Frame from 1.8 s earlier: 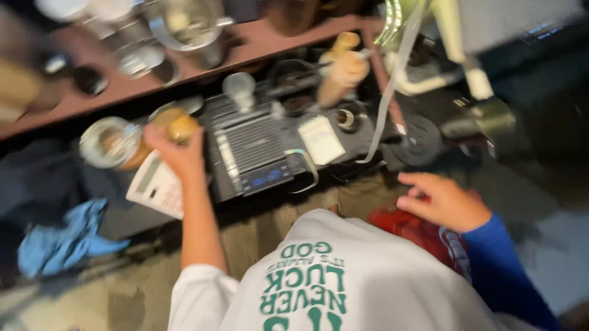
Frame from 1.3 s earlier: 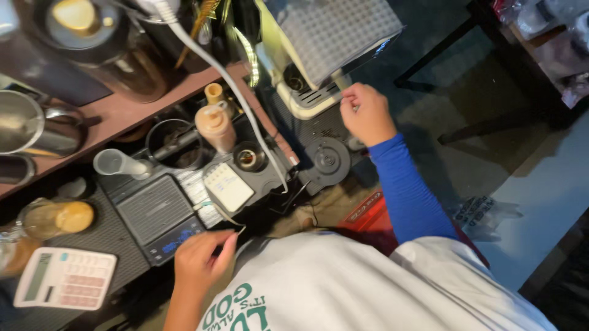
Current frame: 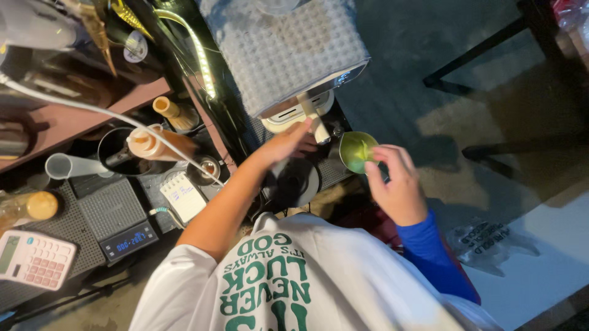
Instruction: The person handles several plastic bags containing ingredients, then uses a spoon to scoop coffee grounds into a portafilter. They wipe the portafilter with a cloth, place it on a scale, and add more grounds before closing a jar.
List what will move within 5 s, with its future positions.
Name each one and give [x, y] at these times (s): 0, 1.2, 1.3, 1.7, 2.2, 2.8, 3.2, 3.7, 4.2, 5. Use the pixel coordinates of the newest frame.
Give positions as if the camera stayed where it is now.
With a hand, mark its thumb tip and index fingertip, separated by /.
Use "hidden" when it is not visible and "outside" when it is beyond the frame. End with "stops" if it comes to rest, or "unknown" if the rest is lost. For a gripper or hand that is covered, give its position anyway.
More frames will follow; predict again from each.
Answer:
portafilter with cream handle: [315, 120] [300, 112] [301, 116] [297, 116] [253, 126] [272, 178] [122, 212] [86, 183] [98, 180] [100, 180]
round metal puck screen: hidden hidden hidden hidden hidden [256, 162] [76, 210] [47, 174] [69, 167] [61, 168]
left hand: [308, 122]/[307, 126] [251, 105]/[231, 79] [281, 115]/[267, 81] [281, 108]/[268, 80] [233, 175]/[216, 139] [266, 246]/[274, 244] [150, 255]/[164, 249] [96, 227]/[103, 228] [103, 223]/[112, 222] [113, 222]/[119, 223]
right hand: [370, 164]/[376, 151] [295, 113]/[297, 116] [296, 112]/[296, 115] [289, 113]/[290, 110] [254, 111]/[249, 105] [269, 205]/[268, 201] [131, 245]/[135, 238] [253, 229]/[254, 226] [297, 156]/[297, 152] [178, 200]/[179, 191]

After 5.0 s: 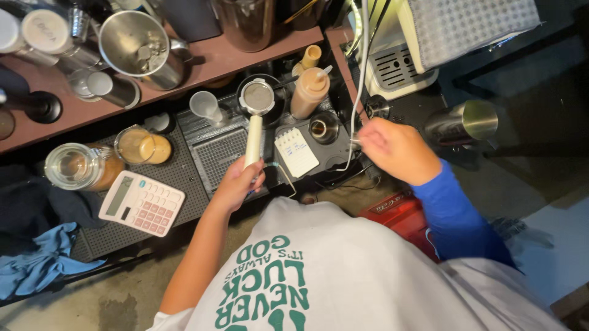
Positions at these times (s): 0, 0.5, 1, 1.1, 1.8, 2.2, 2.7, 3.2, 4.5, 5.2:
portafilter with cream handle: [255, 121] [249, 132] [249, 130] [250, 130] [241, 123] [250, 121] [246, 118] [245, 116] [239, 120] [231, 124]
metal spoon: hidden hidden hidden hidden hidden hidden hidden hidden [266, 84] [267, 97]
round metal puck screen: [258, 96] [234, 106] [233, 104] [235, 103] [346, 109] [403, 118] [391, 115] stops
left hand: [260, 165]/[262, 168] [256, 167]/[256, 171] [256, 167]/[257, 169] [255, 167]/[256, 169] [246, 165]/[251, 165] [251, 163]/[258, 146] [249, 158]/[256, 144] [247, 157]/[254, 143] [240, 162]/[249, 147] [241, 163]/[243, 150]
right hand: [366, 144]/[366, 137] [243, 102]/[251, 96] [249, 100]/[257, 94] [249, 99]/[258, 94] [363, 100]/[368, 97] [407, 109]/[412, 113] [283, 177]/[296, 155] [289, 175]/[300, 149] [276, 89]/[275, 84] [283, 108]/[279, 102]

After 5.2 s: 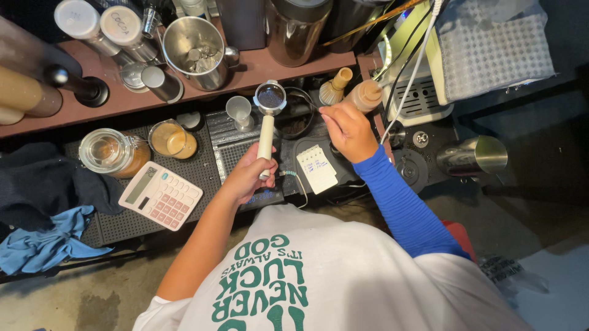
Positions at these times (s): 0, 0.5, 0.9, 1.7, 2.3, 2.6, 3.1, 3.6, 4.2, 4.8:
portafilter with cream handle: [268, 124] [271, 126] [275, 128] [272, 138] [270, 126] [266, 127] [268, 124] [270, 117] [269, 115] [261, 115]
metal spoon: [311, 104] [318, 97] [297, 97] [317, 93] [319, 88] [328, 81] [311, 98] [314, 109] [306, 100] [304, 99]
left hand: [272, 162]/[274, 150] [272, 163]/[274, 150] [277, 165]/[277, 155] [263, 177]/[268, 166] [260, 163]/[266, 152] [258, 163]/[263, 155] [261, 159]/[265, 152] [266, 155]/[267, 142] [266, 152]/[264, 139] [253, 150]/[256, 136]
right hand: [323, 116]/[321, 110] [339, 121]/[337, 112] [311, 110]/[311, 104] [332, 73]/[330, 82] [339, 70]/[336, 76] [345, 66]/[343, 70] [325, 108]/[323, 101] [332, 124]/[332, 114] [325, 112]/[325, 106] [328, 98]/[325, 93]

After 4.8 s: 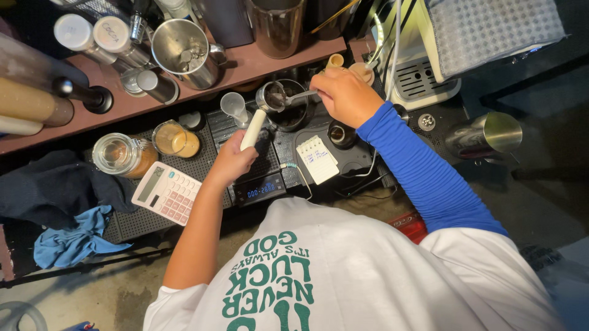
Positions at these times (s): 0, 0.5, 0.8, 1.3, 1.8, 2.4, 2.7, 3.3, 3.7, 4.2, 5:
portafilter with cream handle: [260, 116] [254, 110] [254, 112] [251, 112] [251, 111] [250, 108] [244, 105] [236, 106] [247, 110] [247, 109] [248, 105]
metal spoon: [296, 96] [296, 95] [297, 98] [291, 100] [297, 103] [301, 104] [302, 102] [300, 97] [278, 92] [292, 97] [288, 86]
left hand: [255, 152]/[257, 137] [255, 148]/[246, 133] [254, 149]/[244, 133] [252, 150]/[240, 134] [248, 146]/[237, 128] [248, 145]/[238, 128] [244, 143]/[234, 126] [242, 146]/[235, 130] [250, 149]/[245, 136] [246, 145]/[239, 131] [244, 143]/[241, 126]
right hand: [321, 92]/[317, 87] [315, 104]/[314, 100] [316, 103]/[315, 98] [312, 110]/[311, 107] [312, 109]/[311, 105] [317, 112]/[316, 105] [321, 114]/[321, 108] [320, 110]/[321, 108] [304, 105]/[300, 101] [311, 106]/[311, 105] [307, 90]/[308, 90]

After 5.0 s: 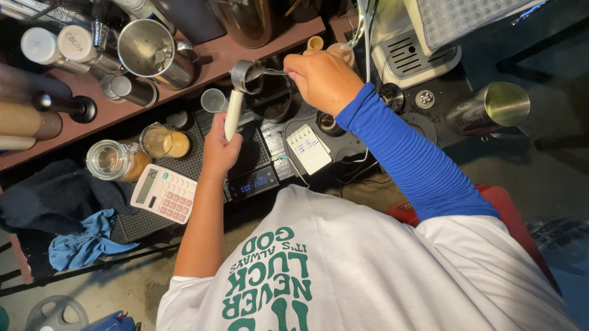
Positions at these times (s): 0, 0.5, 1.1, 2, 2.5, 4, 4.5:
metal spoon: [270, 72] [268, 87] [281, 92] [283, 87] [267, 82] [263, 90] [268, 86]
left hand: [238, 135]/[233, 118] [234, 137]/[225, 121] [236, 132]/[226, 114] [234, 134]/[224, 119] [241, 146]/[245, 131] [223, 142]/[232, 131] [217, 139]/[230, 128]
right hand: [290, 74]/[292, 74] [294, 90]/[289, 86] [300, 102]/[299, 98] [304, 100]/[298, 92] [296, 91]/[286, 84] [290, 91]/[286, 85] [291, 83]/[293, 83]

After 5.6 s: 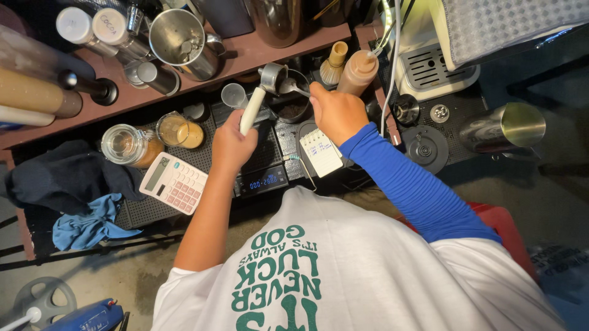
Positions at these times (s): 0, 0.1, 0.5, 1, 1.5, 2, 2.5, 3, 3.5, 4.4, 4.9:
portafilter with cream handle: [259, 96] [260, 95] [258, 90] [256, 89] [256, 87] [255, 82] [254, 89] [255, 94] [253, 97] [252, 107] [181, 213]
left hand: [252, 130]/[249, 112] [254, 129]/[250, 110] [249, 126]/[248, 106] [246, 124]/[244, 106] [245, 121]/[243, 102] [247, 118]/[242, 101] [253, 125]/[247, 108] [260, 130]/[255, 116] [255, 137]/[257, 119] [247, 142]/[240, 124] [210, 249]/[199, 233]
right hand: [314, 97]/[318, 94] [317, 95]/[320, 94] [319, 94]/[322, 93] [319, 95]/[321, 91] [318, 98]/[320, 97] [321, 100]/[321, 98] [320, 112]/[320, 105] [317, 118]/[318, 110] [325, 107]/[325, 102] [325, 101]/[326, 97] [283, 95]/[291, 90]

